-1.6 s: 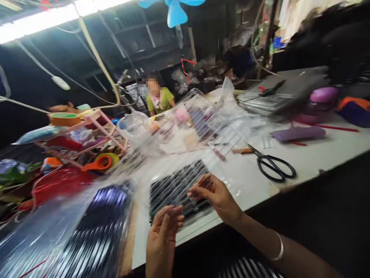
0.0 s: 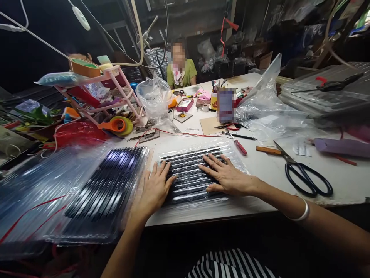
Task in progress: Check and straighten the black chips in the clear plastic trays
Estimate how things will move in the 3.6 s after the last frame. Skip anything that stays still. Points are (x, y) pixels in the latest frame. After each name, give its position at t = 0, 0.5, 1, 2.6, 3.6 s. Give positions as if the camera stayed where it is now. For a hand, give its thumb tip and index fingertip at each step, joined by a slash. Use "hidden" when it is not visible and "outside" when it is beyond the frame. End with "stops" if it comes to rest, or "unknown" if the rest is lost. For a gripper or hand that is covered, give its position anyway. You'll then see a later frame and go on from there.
clear ribbed plastic tray lid: (194, 175) (197, 177) (195, 175) (196, 163) (202, 180)
clear plastic tray of black chips: (194, 178) (196, 177) (196, 177) (198, 168) (204, 182)
left hand: (174, 173)/(170, 162) (185, 177)/(178, 162) (179, 177)/(177, 162) (141, 170)/(149, 168) (187, 168)/(181, 155)
right hand: (205, 188)/(198, 165) (201, 185)/(194, 159) (201, 173)/(197, 156) (250, 148)/(246, 153) (202, 175)/(198, 158)

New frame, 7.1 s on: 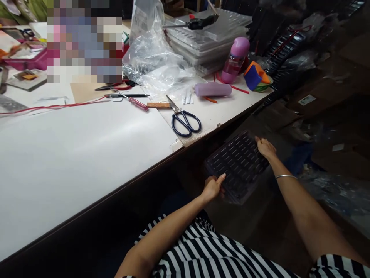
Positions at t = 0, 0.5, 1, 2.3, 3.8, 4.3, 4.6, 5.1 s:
clear plastic tray of black chips: outside outside outside hidden outside outside outside (54, 196)
clear ribbed plastic tray lid: outside outside outside hidden hidden outside outside (26, 202)
left hand: (225, 178)/(224, 180) (224, 174)/(223, 179) (54, 246)/(67, 236) outside outside outside outside (12, 258)/outside

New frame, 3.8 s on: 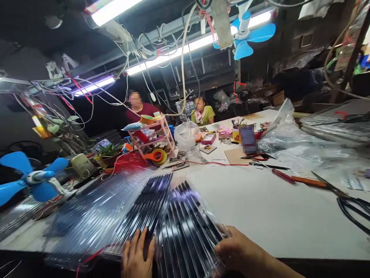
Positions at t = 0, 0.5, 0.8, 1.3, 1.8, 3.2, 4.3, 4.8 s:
clear plastic tray of black chips: (188, 236) (203, 228) (211, 224) (221, 219) (238, 217) (240, 215) (241, 212) (245, 211)
clear ribbed plastic tray lid: (188, 233) (204, 225) (211, 221) (221, 216) (238, 213) (133, 205) (125, 207) (125, 207)
left hand: (148, 244)/(149, 232) (149, 244)/(147, 233) (185, 247)/(182, 229) (199, 249)/(188, 229) (192, 201)/(189, 190) (192, 200)/(188, 187) (168, 198)/(169, 189) (199, 218)/(190, 202)

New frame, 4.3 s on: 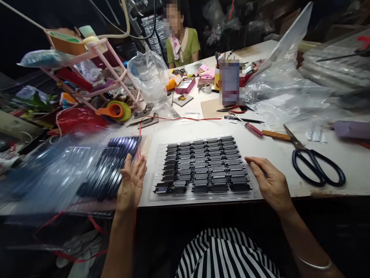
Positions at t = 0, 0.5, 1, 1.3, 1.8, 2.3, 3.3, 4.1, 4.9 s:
left hand: (118, 165)/(128, 151) (159, 178)/(153, 162) (171, 190)/(167, 174) (172, 193)/(174, 188) (173, 197)/(176, 190) (178, 194)/(167, 174) (171, 167)/(172, 167) (167, 168)/(169, 167) (170, 168)/(173, 168)
right hand: (251, 164)/(244, 159) (251, 165)/(245, 158) (251, 165)/(245, 158) (252, 165)/(246, 158) (253, 165)/(247, 158) (254, 164)/(248, 157) (256, 163)/(251, 156) (208, 178)/(200, 175) (183, 166)/(185, 169)

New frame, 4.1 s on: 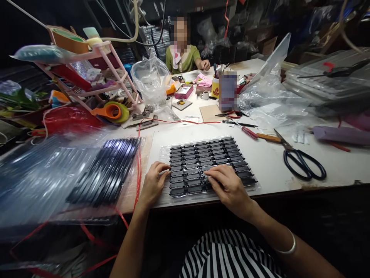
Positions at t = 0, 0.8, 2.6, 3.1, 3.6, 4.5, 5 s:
clear plastic tray of black chips: (207, 168) (209, 166) (205, 177) (201, 180) (207, 190) (204, 193) (194, 190)
left hand: (169, 170)/(171, 169) (171, 170)/(174, 171) (131, 176)/(146, 167) unknown
right hand: (211, 178)/(204, 175) (184, 168)/(186, 171) (251, 166)/(244, 163) (243, 160)/(239, 156) (239, 167)/(246, 159) (240, 164)/(234, 159) (244, 165)/(240, 152)

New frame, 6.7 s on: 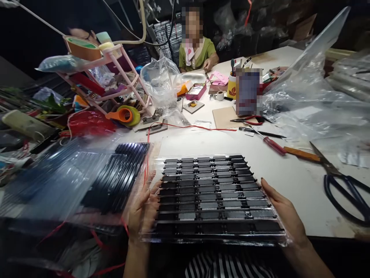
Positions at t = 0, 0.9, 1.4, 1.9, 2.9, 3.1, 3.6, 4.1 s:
clear plastic tray of black chips: (211, 197) (209, 202) (204, 201) (211, 200) (210, 195) (214, 198) (215, 198) (212, 198)
left hand: (148, 189)/(151, 173) (146, 196)/(148, 176) (137, 191)/(148, 174) (136, 201)/(143, 174) (151, 200)/(147, 178) (151, 200)/(149, 178) (151, 197)/(153, 178) (147, 194)/(152, 178)
right hand: (254, 180)/(239, 175) (253, 188)/(236, 185) (252, 183)/(234, 184) (256, 179)/(242, 177) (252, 188)/(245, 180) (254, 185)/(242, 179) (255, 187)/(243, 180) (254, 186)/(238, 182)

